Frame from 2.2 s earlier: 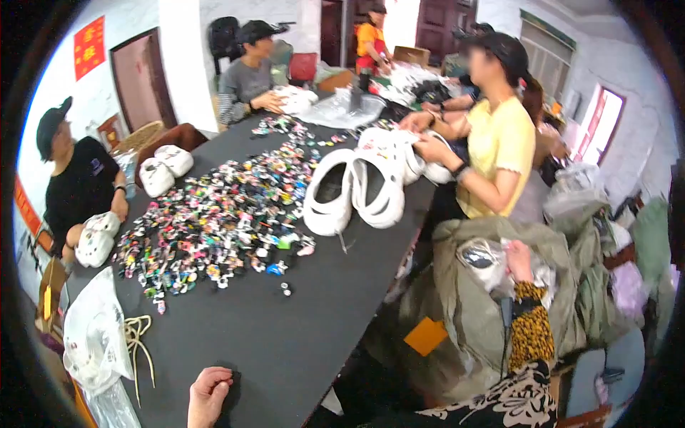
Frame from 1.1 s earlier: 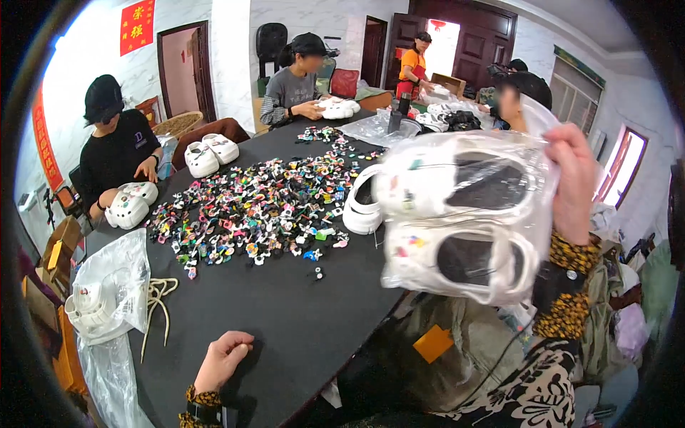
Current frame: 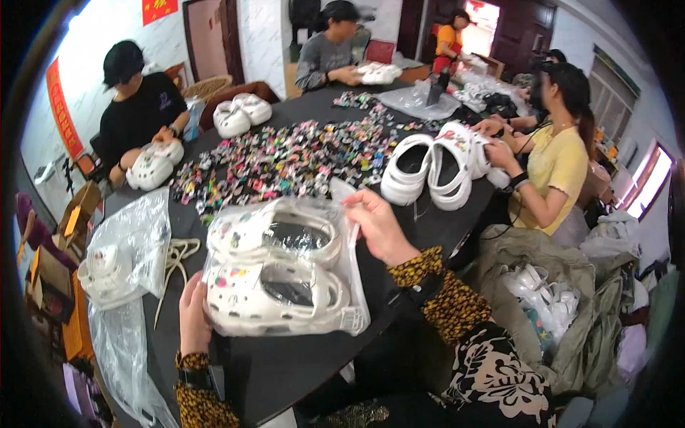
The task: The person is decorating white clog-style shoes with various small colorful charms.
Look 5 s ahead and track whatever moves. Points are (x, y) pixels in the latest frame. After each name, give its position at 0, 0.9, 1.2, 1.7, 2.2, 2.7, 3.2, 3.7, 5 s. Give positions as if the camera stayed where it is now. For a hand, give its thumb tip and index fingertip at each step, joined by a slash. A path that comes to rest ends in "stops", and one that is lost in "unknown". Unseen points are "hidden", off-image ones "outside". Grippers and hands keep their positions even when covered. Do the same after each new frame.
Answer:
clear bag with pair of white clogs: (284, 267) (288, 270) (291, 265) (295, 262) (295, 261) (292, 267) (290, 269) (299, 263) (290, 262)
left hand: (200, 282)/(205, 272) (195, 288)/(194, 279) (219, 290)/(214, 271) (355, 340)/(358, 319) (368, 343)/(365, 319) (374, 358)/(364, 327) (364, 352)/(359, 327) (362, 345)/(354, 332) (355, 348)/(352, 345)
right hand: (349, 211)/(344, 203) (369, 306)/(369, 275) (366, 320)/(362, 315) (372, 316)/(366, 317) (376, 310)/(371, 322) (370, 312)/(368, 327) (369, 311)/(362, 323) (375, 328)/(369, 314) (366, 334)/(363, 326)

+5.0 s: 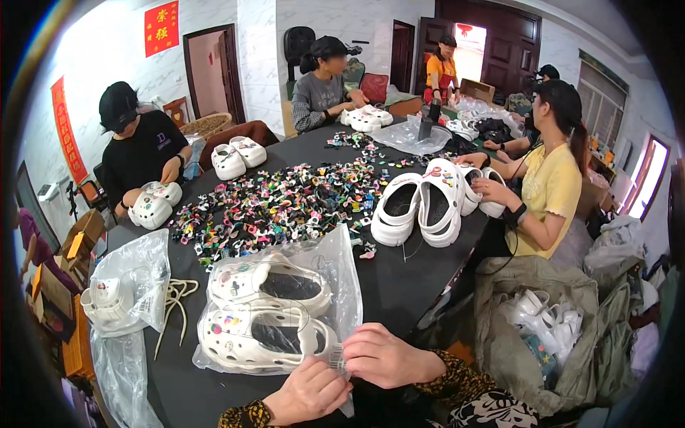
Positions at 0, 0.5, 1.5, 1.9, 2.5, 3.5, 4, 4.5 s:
left hand: (344, 386)/(340, 383) (345, 381)/(340, 375) (352, 393)/(345, 390) (354, 395)/(347, 392) (356, 399)/(350, 395) (354, 396)/(345, 395) (355, 399)/(344, 396) (357, 398)/(347, 391)
right hand: (353, 374)/(349, 367) (353, 373)/(348, 365) (369, 318)/(369, 311) (368, 295)/(368, 289) (368, 257)/(368, 251) (373, 261)/(368, 256) (363, 256)/(361, 265) (361, 283)/(361, 290)

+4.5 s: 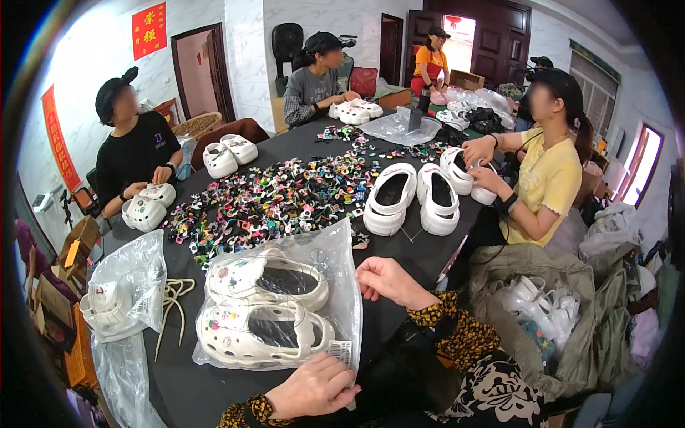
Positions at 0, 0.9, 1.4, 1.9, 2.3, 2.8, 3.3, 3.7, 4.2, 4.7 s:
left hand: (357, 389)/(347, 382) outside/(300, 423) outside outside outside unknown
right hand: (357, 273)/(356, 280) (365, 301)/(362, 306) (384, 281)/(381, 287) (392, 281)/(384, 277) (395, 281)/(388, 275) (422, 312)/(421, 318) (335, 422)/(329, 421) outside outside (376, 416)/(364, 419)

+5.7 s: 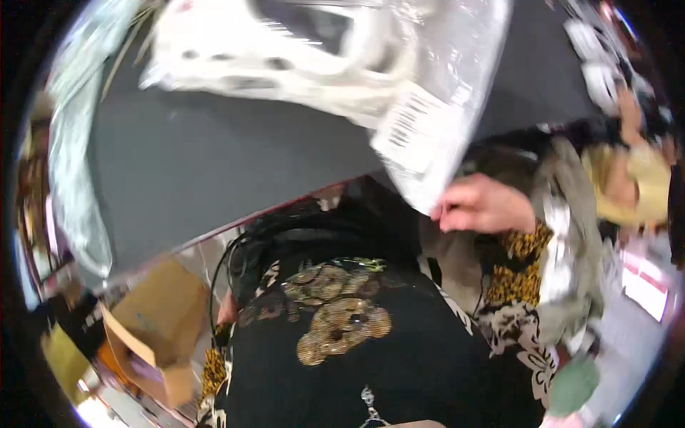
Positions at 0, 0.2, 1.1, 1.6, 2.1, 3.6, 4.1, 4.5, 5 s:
left hand: (237, 271)/(252, 267) (221, 281)/(235, 278) (204, 285)/(198, 283) (233, 277)/(236, 266) (145, 302)/(154, 270) (204, 276)/(205, 258) (256, 255)/(258, 233) (251, 253)/(251, 237) (254, 245)/(258, 231)
right hand: (441, 228)/(429, 214) (487, 215)/(475, 200) unknown

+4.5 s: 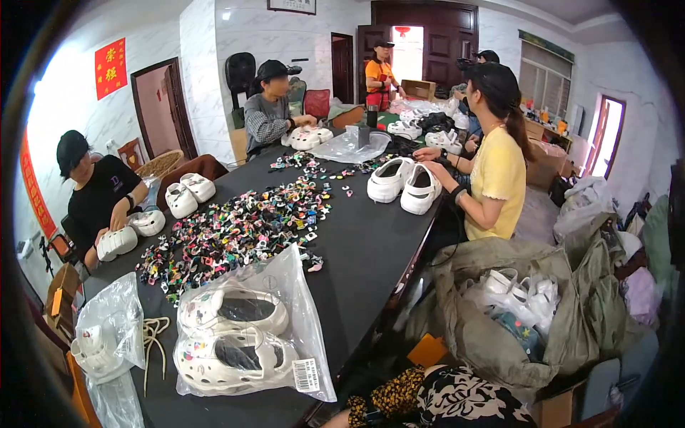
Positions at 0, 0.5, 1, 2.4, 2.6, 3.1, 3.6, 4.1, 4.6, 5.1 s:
right hand: outside outside outside outside outside outside outside (375, 392)/(361, 387) (345, 317)/(341, 314) (315, 313)/(312, 299)

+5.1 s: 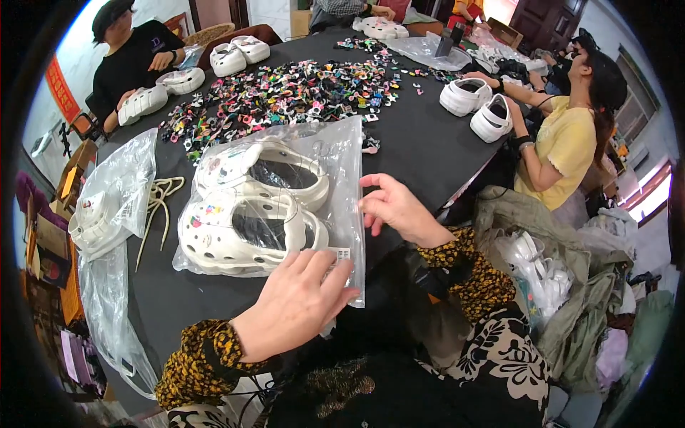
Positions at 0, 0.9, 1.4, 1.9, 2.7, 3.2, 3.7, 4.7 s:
left hand: (348, 295)/(348, 266) (336, 261)/(338, 256) (299, 239)/(303, 238) (332, 274)/(348, 253) (184, 221)/(190, 222) (186, 225)/(196, 231) (183, 225)/(182, 219) (356, 280)/(360, 266)
right hand: (362, 202)/(360, 185) (368, 206)/(354, 191) (375, 214)/(363, 206) (332, 243)/(316, 226) (280, 214)/(280, 190) (279, 206)/(279, 196) (302, 197)/(291, 186) (338, 138)/(342, 156)

